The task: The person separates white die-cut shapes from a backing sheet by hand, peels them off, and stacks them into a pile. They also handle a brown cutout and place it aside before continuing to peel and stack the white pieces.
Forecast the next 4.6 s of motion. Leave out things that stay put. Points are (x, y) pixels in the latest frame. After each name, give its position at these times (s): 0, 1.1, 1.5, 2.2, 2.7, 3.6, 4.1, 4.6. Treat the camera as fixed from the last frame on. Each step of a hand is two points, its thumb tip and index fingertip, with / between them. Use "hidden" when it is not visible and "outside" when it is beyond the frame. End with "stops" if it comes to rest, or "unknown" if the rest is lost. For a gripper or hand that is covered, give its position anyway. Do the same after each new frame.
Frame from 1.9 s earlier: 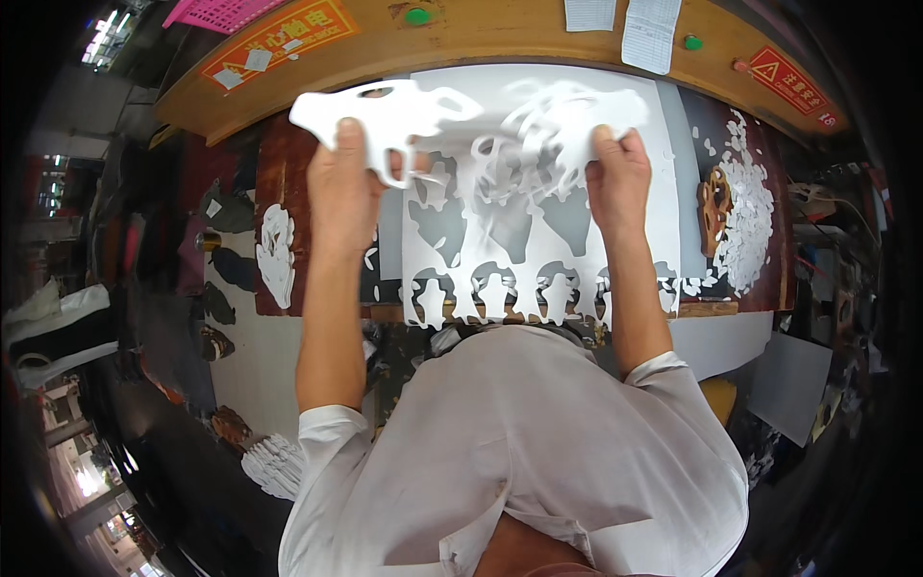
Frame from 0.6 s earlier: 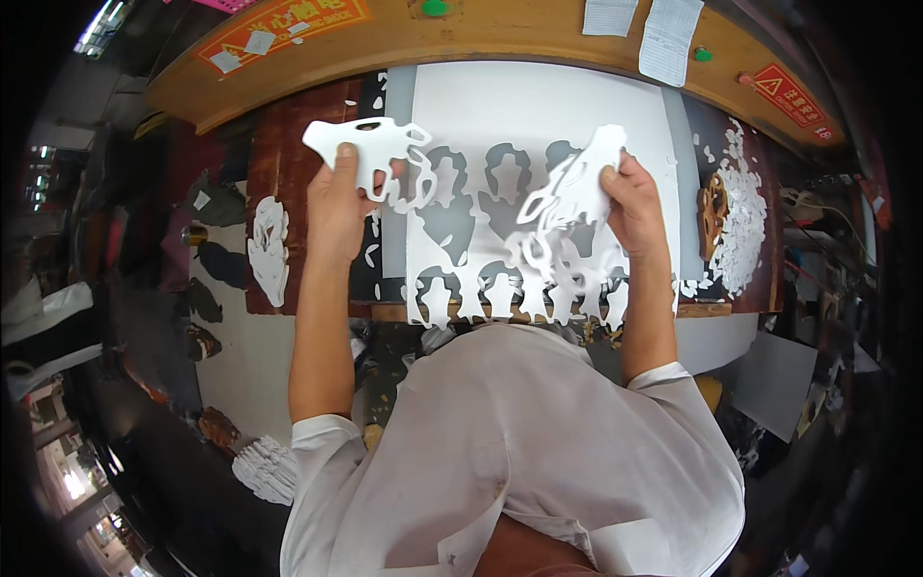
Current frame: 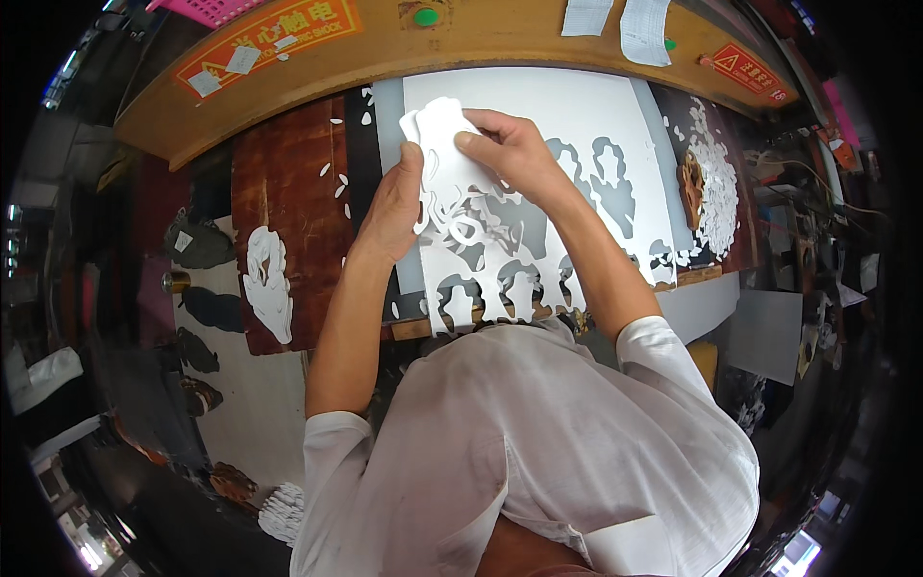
bunch of white die-cut pieces: (440, 162) (321, 153) (360, 158) (364, 145) (424, 169) (377, 145) (378, 151) (374, 158)
bunch of white die-cut pieces: (453, 170) (579, 239) (479, 224) (508, 197) (500, 169) (473, 252) (435, 245) (443, 244)
left hand: (417, 142)/(452, 146) (287, 151)/(312, 142) (339, 153)/(364, 157) (346, 129)/(376, 133) (386, 153)/(430, 158) (370, 151)/(386, 148) (369, 157)/(389, 153) (362, 152)/(382, 155)
right hand: (459, 140)/(453, 126) (584, 206)/(540, 188) (462, 188)/(435, 147) (480, 167)/(448, 165) (464, 137)/(445, 139) (430, 201)/(425, 209) (407, 196)/(419, 188) (413, 200)/(417, 192)

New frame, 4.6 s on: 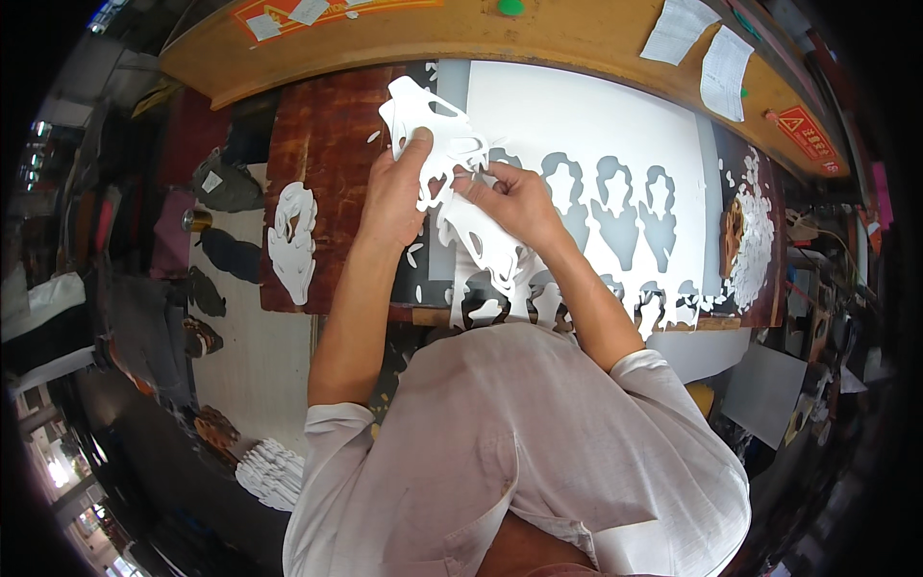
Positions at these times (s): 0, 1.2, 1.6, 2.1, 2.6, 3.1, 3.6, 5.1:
bunch of white die-cut pieces: (433, 137) (391, 140) (445, 135) (459, 135) (456, 145) (436, 119) (393, 125) (440, 153)
bunch of white die-cut pieces: (485, 239) (557, 234) (500, 243) (540, 218) (528, 208) (517, 255) (538, 283) (448, 150)
left hand: (422, 129)/(442, 136) (375, 129)/(398, 135) (440, 139)/(466, 144) (457, 134)/(461, 134) (458, 148)/(471, 141) (422, 111)/(437, 90) (372, 119)/(368, 97) (437, 137)/(437, 119)
right hand: (463, 189)/(467, 181) (539, 168)/(548, 184) (475, 178)/(464, 175) (513, 154)/(509, 142) (496, 141)/(487, 140) (469, 200)/(469, 226) (485, 232)/(489, 246) (508, 177)/(500, 164)

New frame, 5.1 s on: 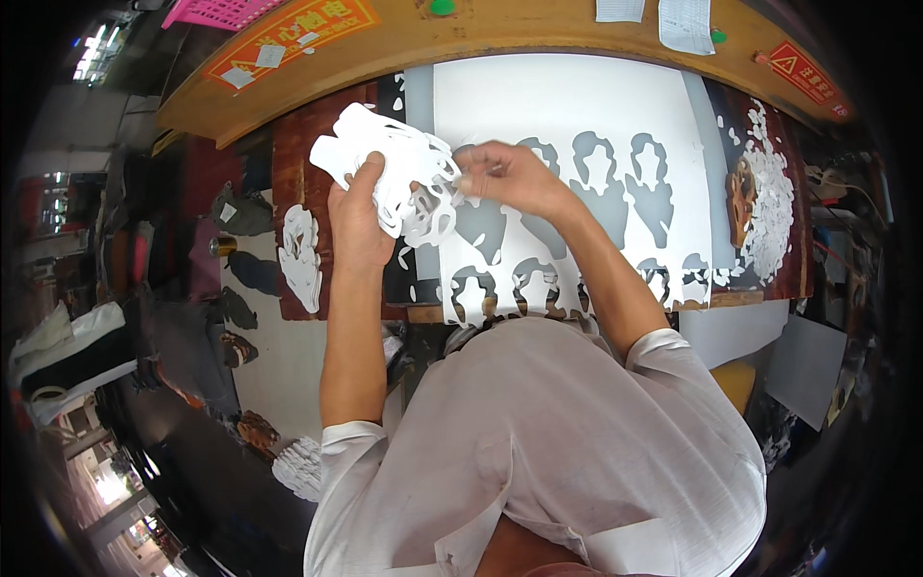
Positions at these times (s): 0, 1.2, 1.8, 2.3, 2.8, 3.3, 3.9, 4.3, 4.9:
bunch of white die-cut pieces: (389, 166) (343, 240) (314, 245) (327, 250) (303, 244) (337, 249) (323, 243) (316, 245) (295, 254)
left hand: (375, 154)/(381, 136) (307, 225)/(322, 198) (278, 225)/(289, 209) (292, 229)/(301, 213) (254, 230)/(266, 224) (312, 296)/(310, 283) (344, 293)/(314, 288) (339, 296)/(321, 300) (424, 279)/(400, 269)
right hand: (461, 174)/(458, 162) (335, 244)/(330, 205) (337, 242)/(295, 208) (342, 247)/(311, 216) (377, 213)/(370, 227) (335, 207)/(338, 202) (330, 210)/(336, 202) (355, 213)/(362, 205) (649, 231)/(644, 219)

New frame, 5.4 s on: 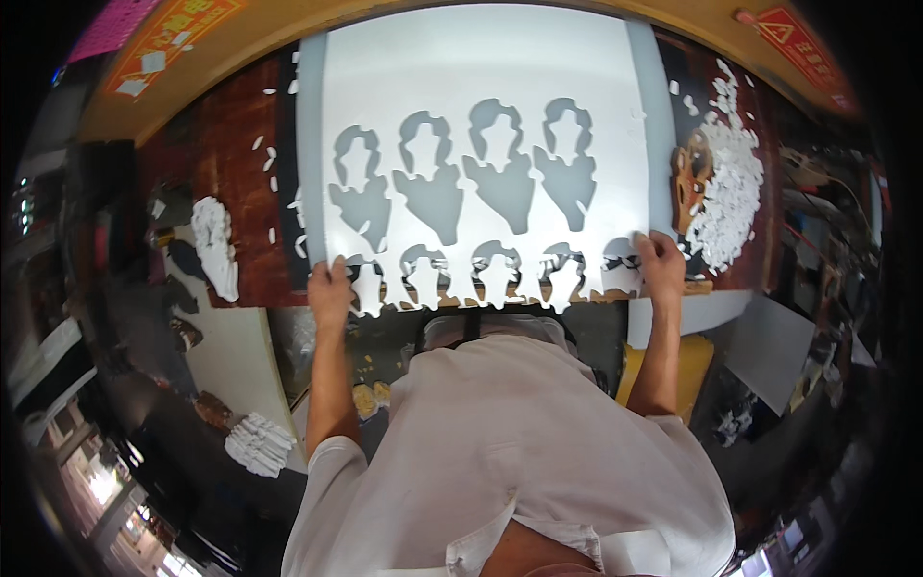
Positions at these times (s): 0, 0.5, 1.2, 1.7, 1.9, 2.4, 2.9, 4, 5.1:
large white sheet: (483, 151) (489, 171) (503, 151) (484, 148) (475, 136) (475, 136) (475, 136) (475, 136) (476, 212)
brown cutting die: (692, 179) (692, 179) (692, 179) (697, 154) (667, 125) (361, 124) (364, 127) hidden (350, 198)
left hand: (340, 256)/(341, 270) (344, 281)/(336, 292) (344, 278)/(337, 298) (339, 252)/(331, 265) (349, 223)/(339, 228) (331, 249)/(327, 239) (324, 268)/(319, 257) (339, 248)/(337, 247) (314, 288)/(318, 284)
right hand: (641, 237)/(648, 234) (640, 256)/(645, 268) (647, 258)/(653, 247) (673, 168)/(697, 161) (649, 151)/(669, 128) (360, 169)/(368, 131) (360, 179)/(366, 147) (682, 224)/(686, 208) (471, 294)/(480, 277)

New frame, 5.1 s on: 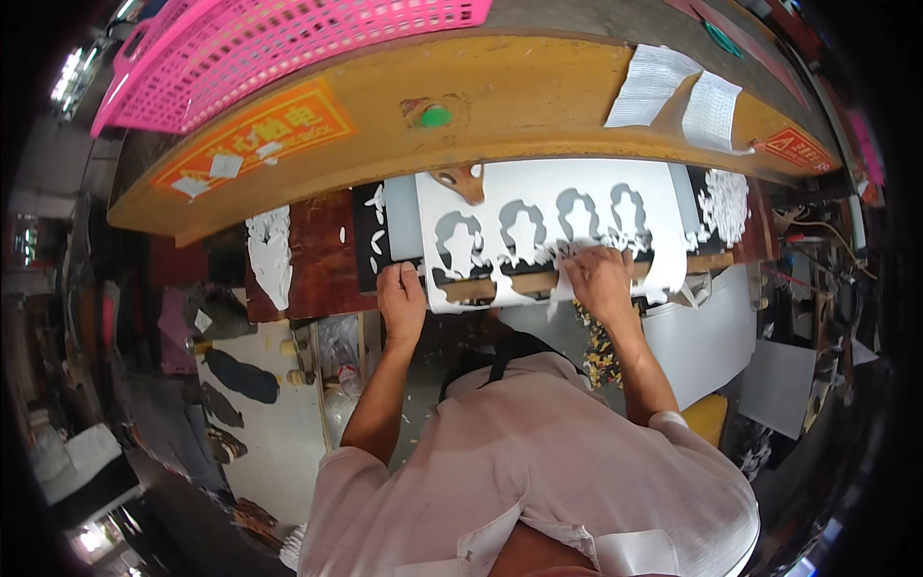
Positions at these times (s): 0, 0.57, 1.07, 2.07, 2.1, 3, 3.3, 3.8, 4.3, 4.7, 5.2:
large white sheet: (548, 224) (544, 174) stops
brown cutting die: (460, 180) (428, 176) (454, 149) (465, 145) (465, 144) (502, 140) (502, 140) (513, 149) stops
single white die-cut piece: hidden hidden hidden (239, 205) (238, 203) (421, 224) (425, 223) (429, 236) (418, 245) (412, 254) (386, 281)
left hand: (408, 271)/(408, 272) (418, 237)/(426, 243) (448, 199)/(434, 189) (228, 204)/(249, 203) (210, 200)/(235, 198) (432, 250)/(440, 238) (432, 245)/(433, 233) (440, 241)/(447, 232) (420, 263)/(427, 259) (437, 277)/(441, 277) (396, 302)/(404, 300)
right hand: (570, 269)/(575, 254) (421, 215)/(416, 185) (436, 151)/(432, 122) (460, 143)/(452, 124) (462, 141)/(454, 123) (497, 173)/(495, 147) (499, 169)/(495, 149) (435, 257)/(418, 233) (448, 181)/(450, 193) (430, 144)/(426, 155) (407, 148)/(400, 157)

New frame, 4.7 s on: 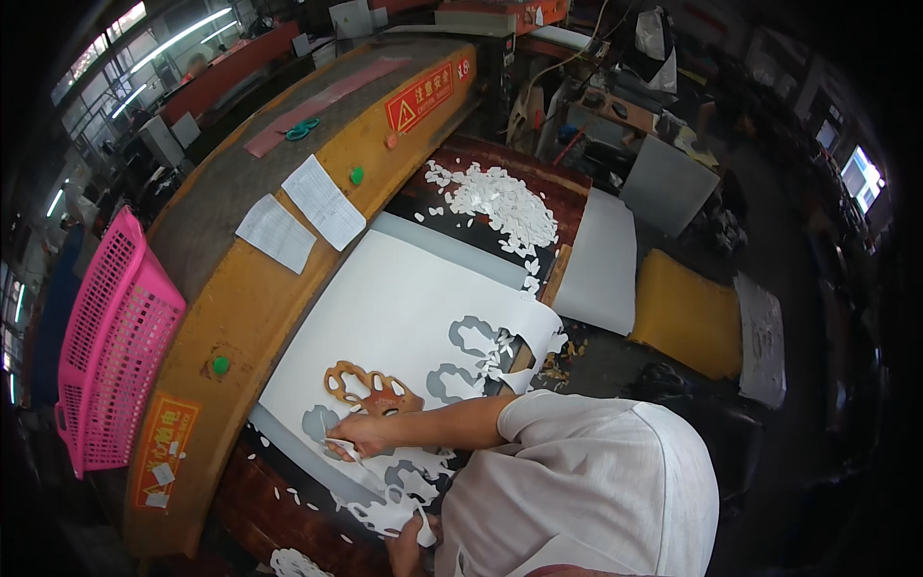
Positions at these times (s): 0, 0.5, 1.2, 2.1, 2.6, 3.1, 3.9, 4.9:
single white die-cut piece: (389, 511) (394, 536) (396, 541) (407, 560) (418, 538) (384, 501) (393, 524) (318, 573)
left hand: (417, 514)/(420, 506) (413, 543)/(416, 536) (420, 547)/(425, 543) (433, 566)/(431, 555) (447, 548)/(442, 534) (398, 491)/(418, 494) (391, 534)/(397, 529) outside
right hand: (322, 432)/(328, 441) (312, 444)/(315, 454) (321, 445)/(332, 457) (348, 461)/(336, 448) (365, 473)/(353, 477) (403, 486)/(393, 490) (388, 470)/(369, 469) (380, 347)/(378, 342)

